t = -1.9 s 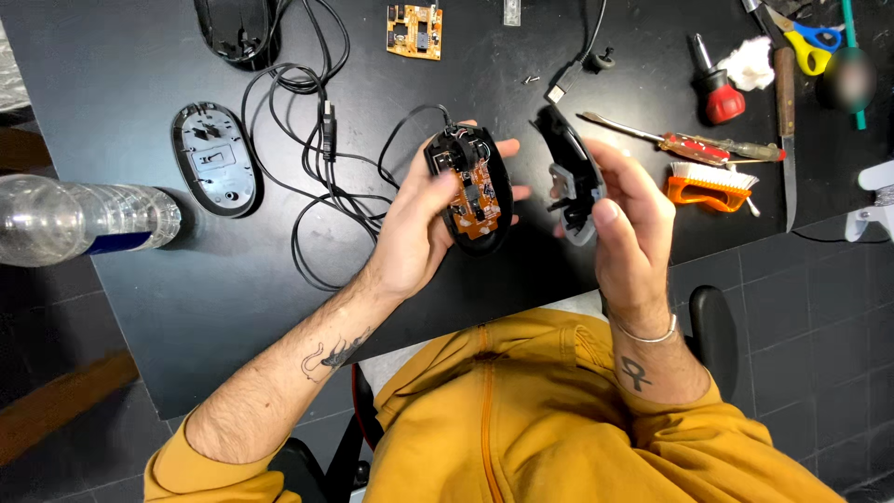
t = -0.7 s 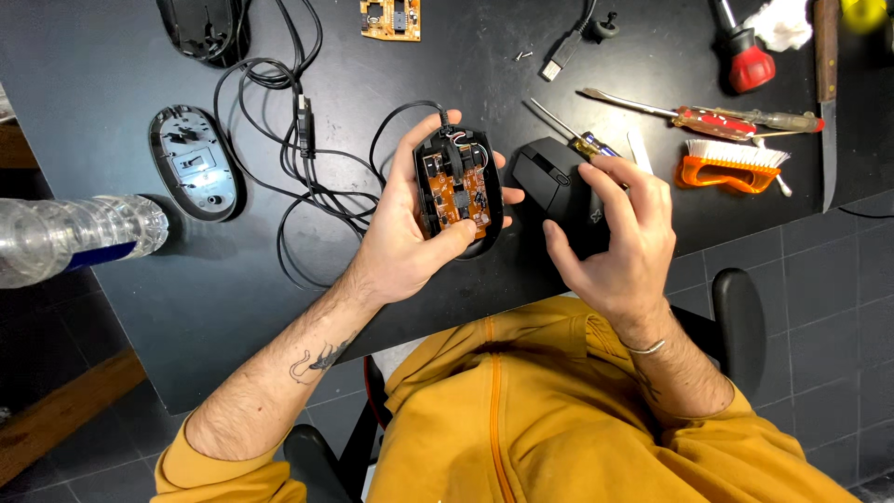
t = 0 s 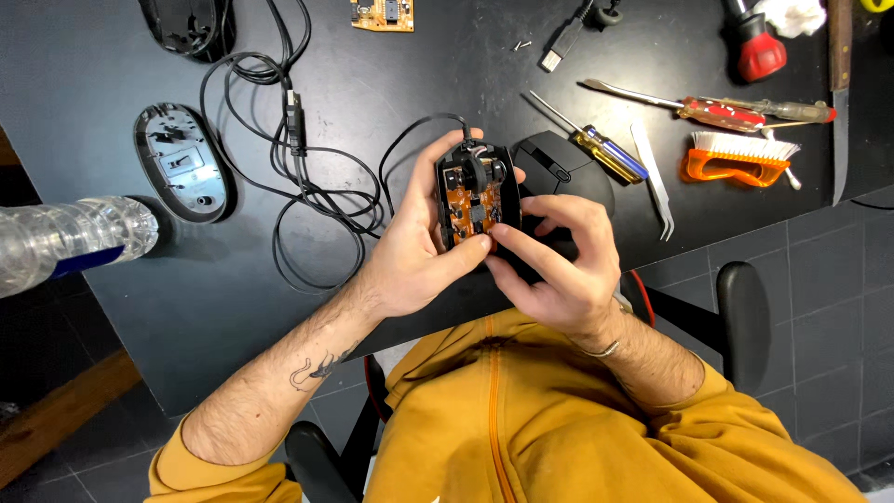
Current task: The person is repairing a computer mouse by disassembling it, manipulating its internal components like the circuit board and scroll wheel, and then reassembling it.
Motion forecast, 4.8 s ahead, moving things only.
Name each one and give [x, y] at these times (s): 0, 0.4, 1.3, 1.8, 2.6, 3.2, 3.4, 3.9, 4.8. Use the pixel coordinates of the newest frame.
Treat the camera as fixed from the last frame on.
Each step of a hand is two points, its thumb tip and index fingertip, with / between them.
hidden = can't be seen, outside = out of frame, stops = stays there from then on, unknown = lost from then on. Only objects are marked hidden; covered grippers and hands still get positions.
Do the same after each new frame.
orange circuit board with scroll wheel: [474, 207] [475, 203] [478, 203] [491, 202] [481, 202] [482, 198] stops
left hand: [487, 232]/[472, 137] [490, 239]/[477, 134] [465, 208]/[461, 129] [500, 259]/[462, 130] [498, 249]/[469, 151] [500, 247]/[473, 140] stops
right hand: [493, 239]/[498, 226] [494, 249]/[513, 227] [471, 271]/[530, 226] [495, 259]/[547, 212] [492, 261]/[533, 220] [494, 255]/[532, 223] [485, 264]/[535, 225] [490, 258]/[509, 235] [497, 249]/[507, 233]

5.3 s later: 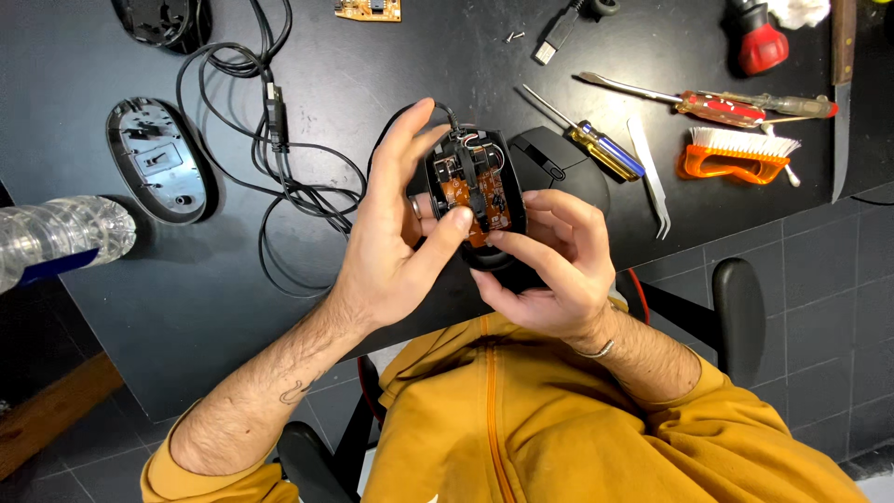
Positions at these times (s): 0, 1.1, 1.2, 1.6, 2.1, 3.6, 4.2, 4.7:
black wired mouse base: [475, 198] [474, 205] [472, 205] [469, 206] [462, 213] [463, 218] [474, 232] [476, 232]
orange circuit board with scroll wheel: [472, 197] [469, 204] [469, 204] [466, 204] [460, 210] [461, 219] [471, 230] [473, 230]
left hand: [462, 207]/[425, 109] [468, 233]/[464, 139] [465, 229]/[464, 141] [465, 228]/[443, 121] [461, 216]/[396, 95] [460, 223]/[408, 123] [472, 249]/[443, 140] [474, 245]/[449, 135]
right hand: [478, 255]/[497, 231] [483, 251]/[499, 215] [468, 258]/[505, 214] [462, 261]/[508, 216] [454, 275]/[496, 227] [505, 263]/[514, 214] [502, 199]/[502, 181] [495, 200]/[503, 190]

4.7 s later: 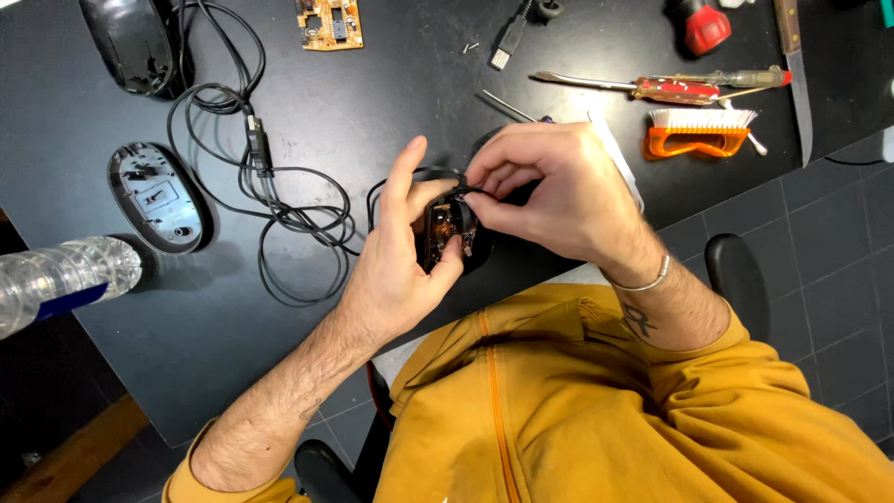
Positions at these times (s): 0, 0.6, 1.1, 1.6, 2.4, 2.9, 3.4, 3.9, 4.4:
black wired mouse base: [454, 232] [459, 222] [448, 223] [447, 222] [444, 218] [436, 211] [433, 201] [424, 204] [433, 207]
orange circuit board with scroll wheel: [451, 231] [455, 219] [446, 219] [444, 219] [444, 214] [431, 203] [428, 195] [421, 198] [429, 201]
left hand: [455, 245]/[417, 144] [453, 223]/[393, 181] [454, 220]/[454, 206] [451, 220]/[446, 212] [447, 229]/[431, 206] [441, 213]/[429, 204] [433, 204]/[422, 196] [431, 201]/[430, 190] [439, 201]/[438, 193]
right hand: [467, 199]/[471, 188] [464, 174]/[486, 154] [477, 194]/[478, 188] [481, 198]/[480, 204] [492, 194]/[495, 192] [543, 154]/[542, 159] [605, 125]/[604, 120] [630, 187]/[642, 164] [648, 178]/[645, 163]

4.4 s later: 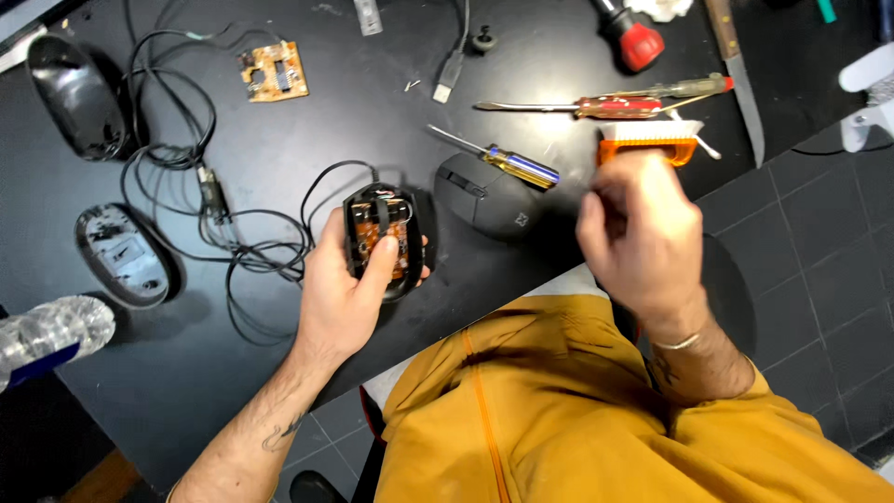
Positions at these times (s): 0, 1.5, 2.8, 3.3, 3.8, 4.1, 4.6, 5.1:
metal tweezers: hidden [442, 264] [495, 272] [524, 140] [495, 117] [506, 117] stops
left hand: [389, 235]/[389, 226] [382, 231]/[376, 210] [389, 237]/[368, 195] [342, 224]/[382, 183] [348, 234]/[377, 179] [354, 246]/[368, 175] [372, 270]/[373, 179] [377, 275]/[381, 182]
right hand: [595, 194]/[589, 180] [456, 274]/[428, 260] [491, 284]/[473, 281] [538, 171]/[511, 173] [512, 146]/[500, 151] [409, 267]/[414, 262] [384, 237]/[389, 237] [386, 224]/[389, 221]

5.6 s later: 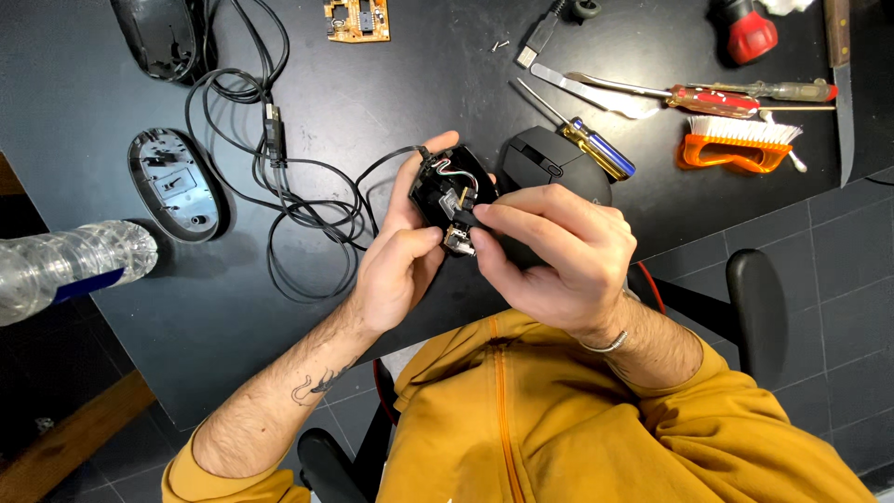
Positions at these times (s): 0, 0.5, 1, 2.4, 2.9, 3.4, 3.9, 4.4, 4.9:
black wired mouse base: [453, 193] [459, 212] [463, 208] [451, 202] [447, 201] [453, 209] [446, 209] [446, 201] [448, 200]
orange circuit board with scroll wheel: [462, 222] [459, 221] [465, 218] [457, 205] [452, 210] [458, 217] [452, 218] [452, 210] [483, 208]
left hand: [441, 234]/[453, 140] [441, 211]/[453, 142] [436, 211]/[448, 139] [446, 196]/[449, 149] [432, 186]/[433, 141] [427, 189]/[437, 141] [417, 196]/[437, 146] [416, 193]/[431, 139] [449, 252]/[428, 125]
right hand: [482, 215]/[481, 215] [479, 209]/[483, 205] [459, 241]/[491, 199] [463, 210]/[471, 233] [568, 222]/[569, 237] [495, 234]/[497, 230] [482, 220]/[478, 216] [464, 232]/[470, 236] [510, 223]/[512, 221]

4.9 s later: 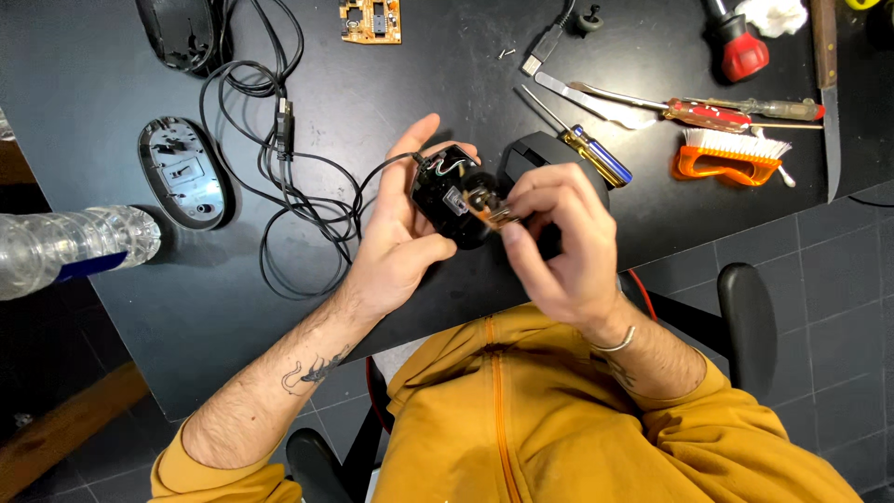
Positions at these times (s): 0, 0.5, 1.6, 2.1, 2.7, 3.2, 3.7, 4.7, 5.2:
black wired mouse base: [453, 197] [452, 197] [467, 214] [445, 205] stops
orange circuit board with scroll wheel: [487, 204] [514, 193] [500, 218] [489, 244] [473, 231] [480, 213] stops
left hand: [452, 248]/[437, 123] [452, 241]/[435, 120] [457, 234]/[435, 163] [403, 198]/[434, 186] [414, 190]/[416, 199] [410, 193]/[427, 193] [391, 172]/[415, 173] [410, 176]/[418, 171] [416, 184]/[418, 179]
right hand: [513, 220]/[515, 218] [540, 208]/[541, 207] [526, 233]/[527, 228] [515, 260]/[520, 251] [483, 250]/[491, 244] [487, 234]/[491, 231] [483, 237]/[489, 236] stops

